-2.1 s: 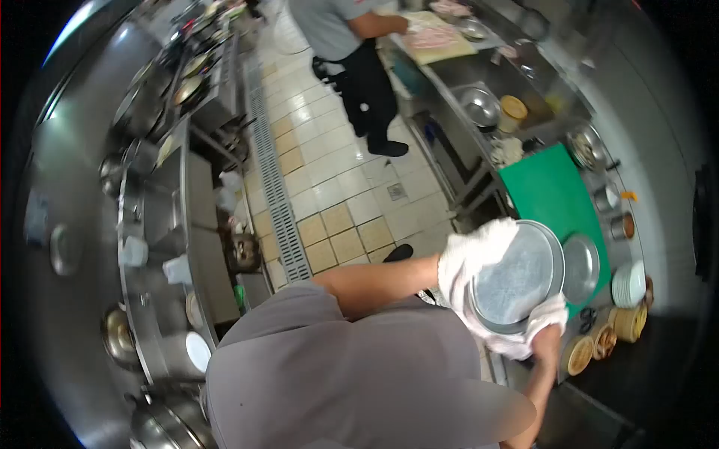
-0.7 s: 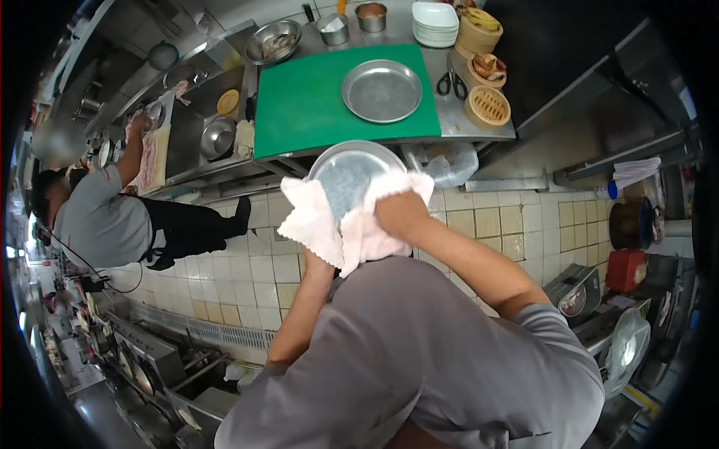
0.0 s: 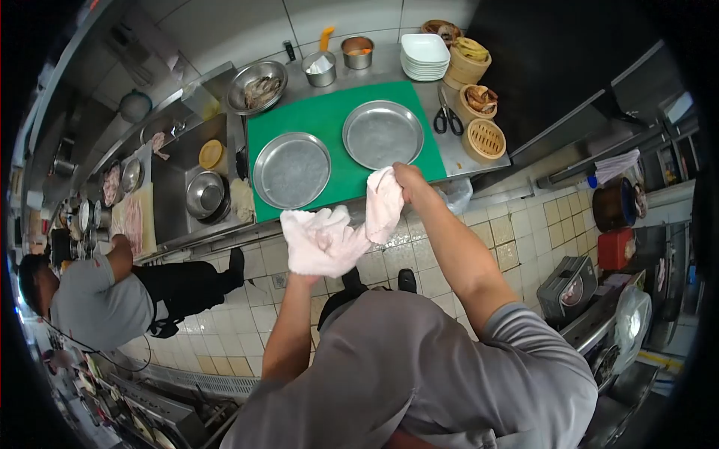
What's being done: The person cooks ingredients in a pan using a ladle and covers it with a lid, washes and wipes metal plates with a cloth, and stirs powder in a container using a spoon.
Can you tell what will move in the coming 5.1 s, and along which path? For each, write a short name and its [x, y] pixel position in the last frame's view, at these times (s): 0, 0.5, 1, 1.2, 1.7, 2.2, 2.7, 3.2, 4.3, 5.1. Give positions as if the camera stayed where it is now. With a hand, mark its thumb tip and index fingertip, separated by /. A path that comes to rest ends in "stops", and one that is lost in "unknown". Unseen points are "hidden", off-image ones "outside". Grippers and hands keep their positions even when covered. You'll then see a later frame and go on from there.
round metal plate: [383, 135] [403, 208] [511, 237] [455, 219] [472, 244] [463, 263] [478, 278] [470, 267] [457, 276] [392, 157]
pale pink cloth: [343, 233] [422, 263] [479, 270] [468, 269] [514, 275] [427, 272] [454, 253] [433, 247] [431, 267] [397, 217]
left hand: [296, 211]/[328, 214] [382, 222]/[379, 210] [479, 232]/[480, 214] [467, 236]/[461, 208] [471, 219]/[495, 216] [457, 236]/[485, 233] [468, 227]/[488, 225] [464, 234]/[470, 223] [443, 258]/[446, 245] [379, 186]/[380, 195]
right hand: [395, 156]/[389, 168] [477, 229]/[466, 228] [482, 225]/[477, 210] [499, 207]/[499, 199] [516, 226]/[509, 217] [504, 239]/[501, 224] [503, 236]/[497, 228] [502, 227]/[489, 216] [481, 241]/[467, 236] [425, 175]/[421, 182]

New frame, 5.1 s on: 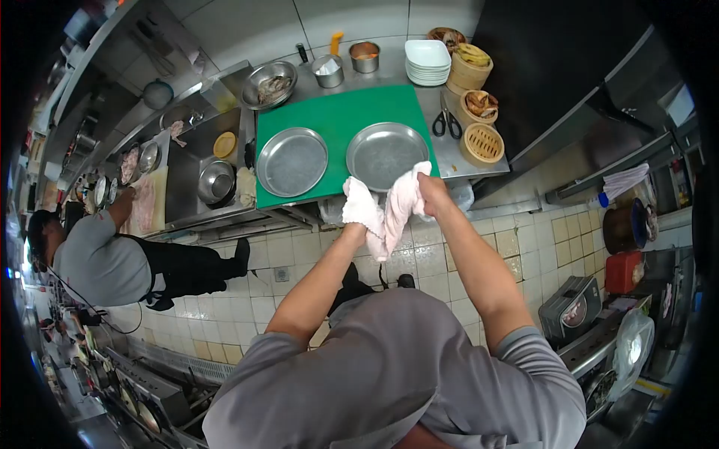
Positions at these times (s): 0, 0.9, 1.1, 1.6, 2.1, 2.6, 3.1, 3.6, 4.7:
round metal plate: [388, 156] [375, 134] stops
pale pink cloth: [384, 211] [544, 324] [553, 315] [659, 360] hidden hidden hidden hidden hidden
left hand: [366, 179]/[370, 189] [529, 316]/[539, 320] [530, 302]/[539, 304] [468, 246]/[461, 253] [475, 329]/[467, 323] [395, 381]/[393, 373] [116, 284]/[95, 278] [82, 262]/[69, 262] unknown
right hand: [415, 173]/[412, 180] [549, 321]/[547, 310] [559, 317]/[559, 312] [661, 349]/[664, 343] [540, 295]/[529, 287] [447, 374]/[437, 368] [325, 226]/[323, 215] [77, 59]/[84, 44] unknown

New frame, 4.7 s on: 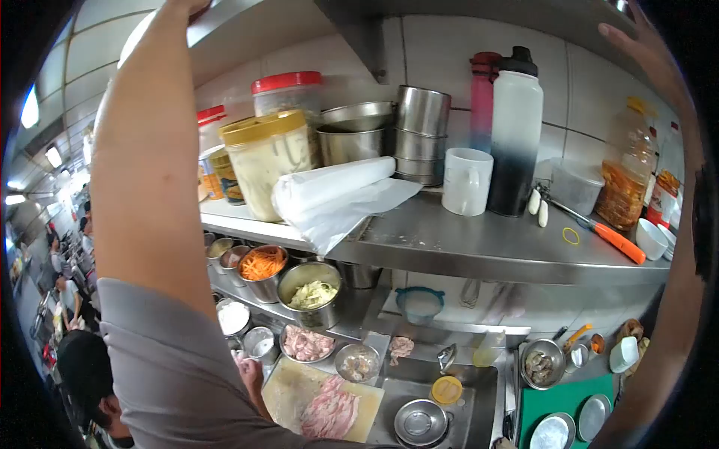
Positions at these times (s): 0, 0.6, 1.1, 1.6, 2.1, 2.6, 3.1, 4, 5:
steel pot of yellow powder: hidden hidden outside hidden outside outside outside [594, 437] [616, 429]
metal spoon: hidden hidden outside hidden outside outside [588, 441] [601, 418] [606, 420]
metal fork: hidden hidden outside hidden outside outside [605, 446] [593, 442] [627, 423]

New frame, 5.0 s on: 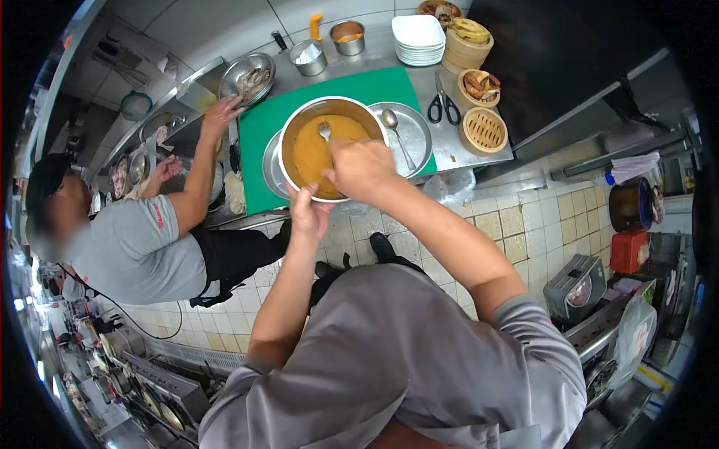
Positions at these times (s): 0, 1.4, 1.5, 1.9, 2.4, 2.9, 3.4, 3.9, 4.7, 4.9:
steel pot of yellow powder: [333, 148] [390, 276] [391, 270] [456, 256] [462, 262] [457, 256] [435, 266] [452, 255] [464, 271] [453, 291]
metal fork: [327, 137] [380, 265] [400, 293] [454, 247] [480, 294] [460, 295] [450, 271] [440, 248] [481, 281] [469, 304]
left hand: [314, 183]/[307, 157] [353, 289]/[360, 254] [359, 286]/[365, 251] [429, 278]/[431, 248] [438, 288]/[426, 255] [434, 286]/[402, 253] [412, 290]/[374, 261] [431, 283]/[411, 251] [432, 280]/[435, 239] [422, 291]/[436, 254]
right hand: [339, 167]/[344, 158] [396, 277]/[401, 277] [419, 290]/[424, 291] [489, 262]/[488, 256] [505, 288]/[499, 284] [478, 290]/[469, 284] [462, 285]/[454, 279] [459, 252]/[459, 250] [499, 280]/[503, 279] [482, 316]/[484, 316]

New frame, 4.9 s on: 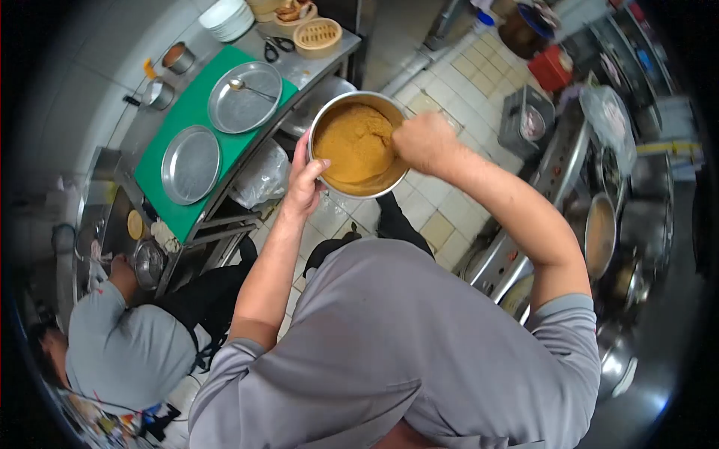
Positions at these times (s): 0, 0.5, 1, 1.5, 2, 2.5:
steel pot of yellow powder: [359, 145] [383, 190] [423, 230] [464, 278] [460, 355] [448, 394]
metal fork: [384, 143] [364, 225] [449, 250] [449, 310] [448, 377] [453, 427]
left hand: [325, 160]/[319, 128] [346, 202]/[342, 163] [390, 230]/[399, 201] [436, 277]/[442, 238] [441, 359]/[450, 325] [440, 400]/[441, 388]
right hand: [406, 143]/[410, 143] [392, 245]/[389, 241] [456, 265]/[458, 269] [468, 323]/[466, 320] [457, 387]/[457, 384] [445, 436]/[448, 434]

